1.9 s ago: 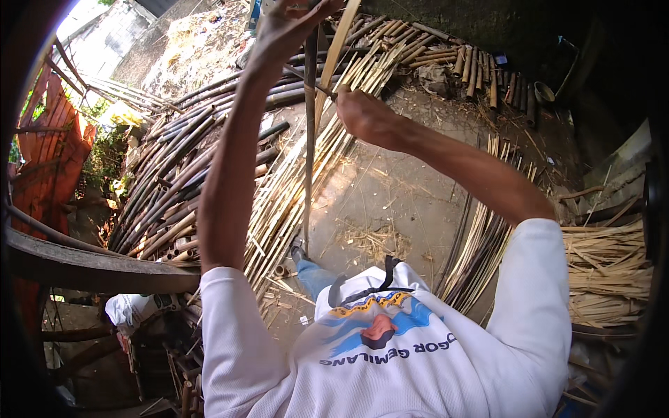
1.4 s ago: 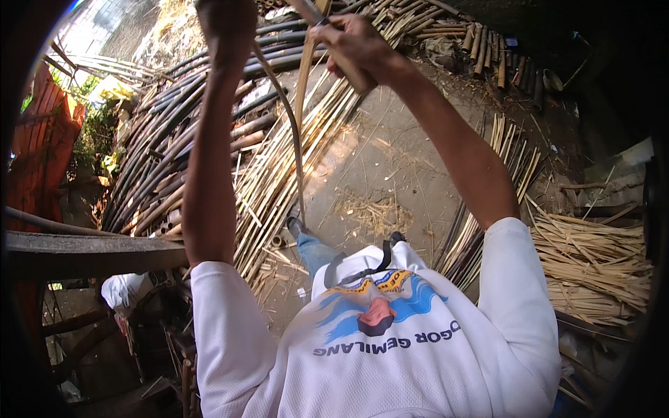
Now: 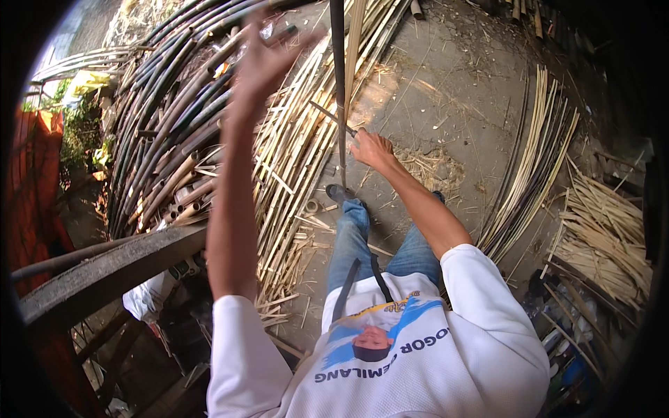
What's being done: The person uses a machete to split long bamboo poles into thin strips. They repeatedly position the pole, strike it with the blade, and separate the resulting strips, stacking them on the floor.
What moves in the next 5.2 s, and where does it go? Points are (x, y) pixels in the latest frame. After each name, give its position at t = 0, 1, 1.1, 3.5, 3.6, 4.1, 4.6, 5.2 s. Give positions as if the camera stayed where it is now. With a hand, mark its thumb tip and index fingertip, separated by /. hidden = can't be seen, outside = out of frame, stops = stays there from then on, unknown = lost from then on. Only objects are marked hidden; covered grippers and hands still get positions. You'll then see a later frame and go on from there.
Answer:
machete with wooden handle: (337, 119) (332, 149) (326, 147) (346, 179) (346, 155) (415, 109) (540, 142) (558, 119)
long dark bamboo strip: (339, 63) (316, 122) (310, 122) hidden (326, 122) (270, 86) (184, 86) (124, 260)
long pale bamboo strip: (355, 37) (322, 109) (319, 107) (337, 132) (340, 122) (437, 74) (534, 115) (541, 108)
left hand: (321, 34)/(273, 8) (326, 65)/(317, 70) (324, 60)/(316, 66) unknown
right hand: (352, 146)/(360, 138) (340, 157)/(342, 156) (334, 163)/(338, 167) (356, 199)/(361, 198) (351, 175)/(357, 168) (390, 129)/(393, 134) (497, 153)/(493, 166) (507, 137)/(504, 149)

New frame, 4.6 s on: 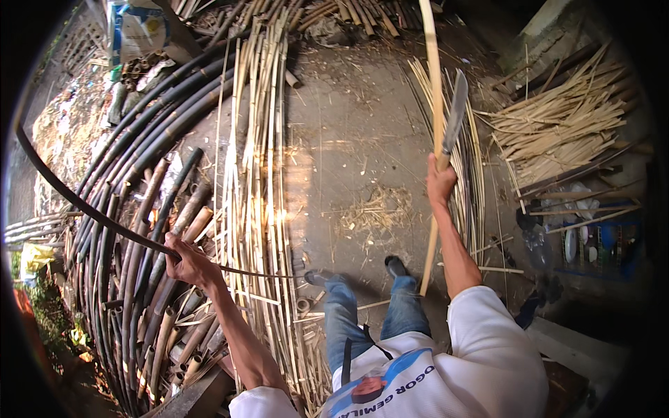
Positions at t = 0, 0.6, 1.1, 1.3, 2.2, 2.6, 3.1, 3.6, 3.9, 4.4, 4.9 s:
machete with wooden handle: (454, 120) (458, 93) (232, 208) (231, 276) (218, 339) (180, 349) (73, 364) hidden hidden (535, 262) (427, 361)
long dark bamboo strip: (141, 239) outside outside outside outside (192, 400) (204, 390) (348, 215) (501, 193) (503, 249) (385, 259)
long pale bamboo strip: (437, 104) (442, 96) (258, 300) (253, 332) (241, 370) hidden hidden hidden hidden hidden hidden
left hand: (167, 235)/(181, 241) outside/(195, 416) outside outside outside outside (273, 387)/(245, 377) (326, 386)/(329, 385) (316, 363)/(320, 363) (270, 189)/(289, 183) (334, 58)/(354, 79)
right hand: (429, 155)/(432, 167) (432, 137)/(434, 148) (230, 257)/(241, 268) (230, 311)/(237, 316) (216, 354)/(222, 356) (176, 360)/(179, 348) (73, 359)/(79, 354) unknown

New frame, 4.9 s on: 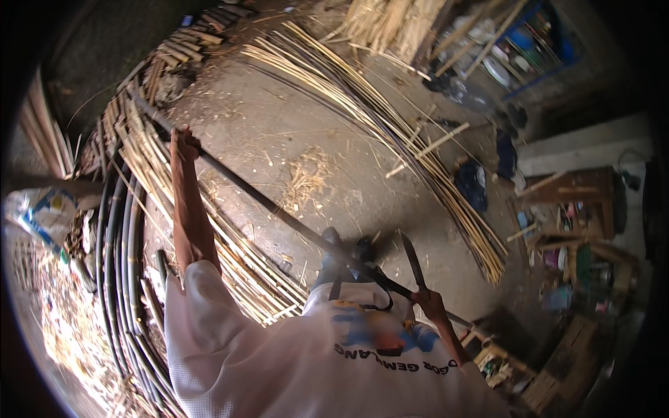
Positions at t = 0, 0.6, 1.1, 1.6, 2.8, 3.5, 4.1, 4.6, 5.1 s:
machete with wooden handle: (415, 268) (410, 218) (178, 92) (173, 141) (125, 173) (141, 115) outside outside (196, 15)
long dark bamboo strip: (287, 219) (238, 208) (177, 147) (112, 200) (234, 234) (253, 237) (226, 206) (228, 176) (225, 173)
left hand: (167, 126)/(188, 125) (146, 141)/(164, 145) (214, 199)/(225, 179) unknown
right hand: (412, 293)/(414, 296) (400, 244)/(400, 253) (181, 151)/(185, 134) (185, 194)/(188, 189) (190, 195)/(220, 226) (183, 139)/(201, 170) unknown

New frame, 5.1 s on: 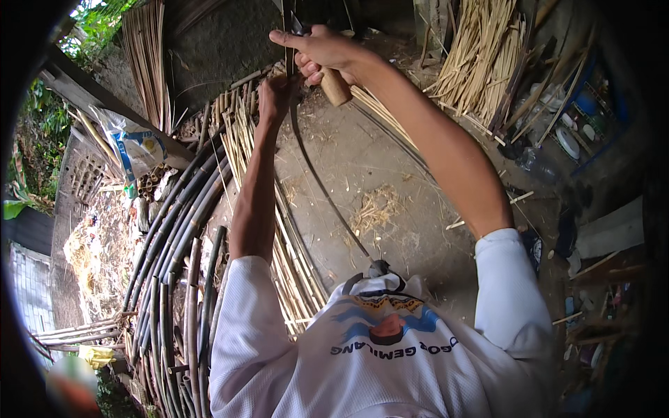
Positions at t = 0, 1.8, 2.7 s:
machete with wooden handle: (300, 31) (274, 144) (268, 169)
long dark bamboo strip: (299, 141) (287, 144) (291, 160)
left hand: (297, 82)/(289, 95) (100, 40)/(114, 26) (209, 80)/(210, 78)
right hand: (272, 43)/(302, 50) (274, 162)/(279, 169) (282, 180)/(281, 197)

